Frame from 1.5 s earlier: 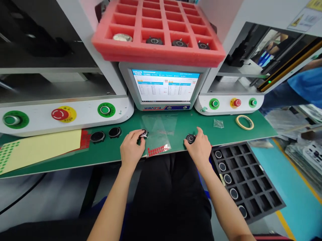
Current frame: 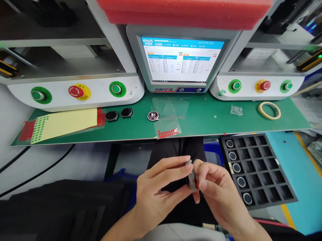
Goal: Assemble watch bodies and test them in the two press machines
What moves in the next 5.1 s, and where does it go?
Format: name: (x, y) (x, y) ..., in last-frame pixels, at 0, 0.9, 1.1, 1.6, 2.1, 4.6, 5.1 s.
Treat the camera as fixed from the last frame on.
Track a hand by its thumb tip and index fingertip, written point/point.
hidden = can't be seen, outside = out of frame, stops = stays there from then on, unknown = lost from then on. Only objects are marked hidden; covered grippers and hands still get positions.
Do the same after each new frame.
silver-rimmed black watch body: (192, 176) (190, 175) (193, 177) (177, 172) (180, 177) hidden hidden
left hand: (192, 187)/(192, 170) (190, 185)/(194, 171) (195, 193)/(191, 163) (179, 164)/(183, 173) (182, 170)/(188, 177) unknown
right hand: (200, 184)/(201, 187) (195, 178)/(197, 183) (204, 182)/(198, 164) (220, 170)/(215, 166) (200, 177)/(199, 170) unknown

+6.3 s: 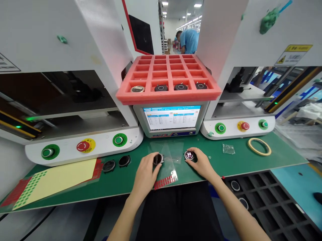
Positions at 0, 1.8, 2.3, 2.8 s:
silver-rimmed black watch body: (158, 159) hidden hidden (179, 158)

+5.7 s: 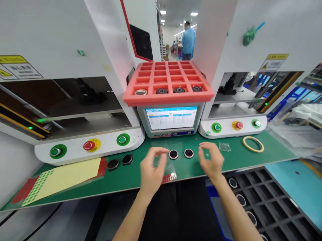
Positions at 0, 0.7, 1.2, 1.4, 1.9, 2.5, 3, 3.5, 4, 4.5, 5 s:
rose-gold watch body: hidden hidden hidden hidden hidden hidden (222, 97) (222, 97) (222, 97) (228, 93) (234, 90)
left hand: (165, 154)/(165, 150) (175, 156)/(174, 149) (177, 157)/(175, 149) (177, 157)/(175, 150) (177, 157)/(177, 152) (176, 156)/(176, 150) (177, 156)/(177, 147) (174, 156)/(177, 147) (112, 114)/(108, 110) unknown
right hand: (197, 151)/(198, 144) (189, 157)/(188, 146) (189, 156)/(188, 146) (188, 156)/(188, 146) (188, 156)/(189, 146) (188, 156)/(189, 146) (188, 157)/(189, 147) (188, 155)/(186, 148) (215, 131)/(214, 130) (225, 91)/(225, 94) (231, 92)/(234, 91)

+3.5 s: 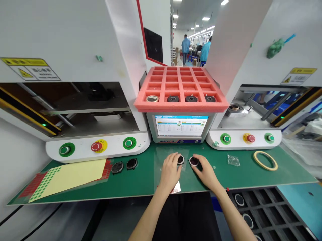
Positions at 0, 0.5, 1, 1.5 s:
rose-gold watch body: (234, 108) (234, 108) (241, 104) (247, 101)
left hand: (179, 166)/(183, 157) (122, 117)/(118, 112) unknown
right hand: (194, 167)/(193, 158) (226, 145)/(225, 143) (237, 101)/(236, 104) (244, 103)/(248, 102)

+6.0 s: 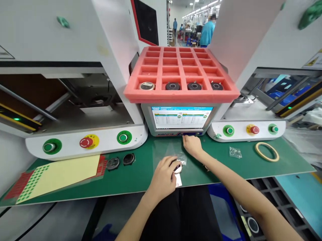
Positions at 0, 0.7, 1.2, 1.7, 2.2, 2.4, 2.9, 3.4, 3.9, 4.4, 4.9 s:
rose-gold watch body: (177, 167) (171, 185) outside outside outside outside outside outside outside outside outside
small red sticker: hidden (179, 187) hidden hidden hidden hidden hidden hidden outside outside outside
left hand: (173, 173)/(184, 166) (171, 186)/(177, 181) outside outside outside outside outside outside outside outside outside
right hand: (181, 140)/(184, 138) (183, 151)/(182, 162) outside unknown

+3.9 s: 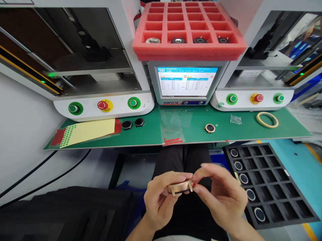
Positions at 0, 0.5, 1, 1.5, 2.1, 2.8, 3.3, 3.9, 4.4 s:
rose-gold watch body: (181, 187) (182, 184) (169, 164) (165, 158) (172, 156) (165, 131) stops
rose-gold watch body: (210, 128) (210, 128) (210, 128) (210, 128) (210, 128) (209, 128) (204, 148) (202, 179) (203, 190)
small red sticker: (194, 184) (194, 180) (189, 173) (182, 181) (172, 192) (176, 175) (178, 166) hidden hidden
left hand: (182, 191)/(185, 180) (177, 187)/(185, 175) (166, 165)/(168, 155) (164, 163)/(165, 154) (171, 160)/(174, 152) (165, 131)/(162, 129) (196, 147)/(204, 154) (201, 184)/(204, 177) (203, 196)/(207, 188)
right hand: (196, 184)/(204, 171) (201, 179)/(196, 185) (195, 176)/(190, 179) (164, 202)/(173, 197) (174, 191)/(185, 181) (206, 128)/(209, 125) (208, 155)/(205, 138) (211, 181)/(214, 179) (211, 192)/(215, 194)

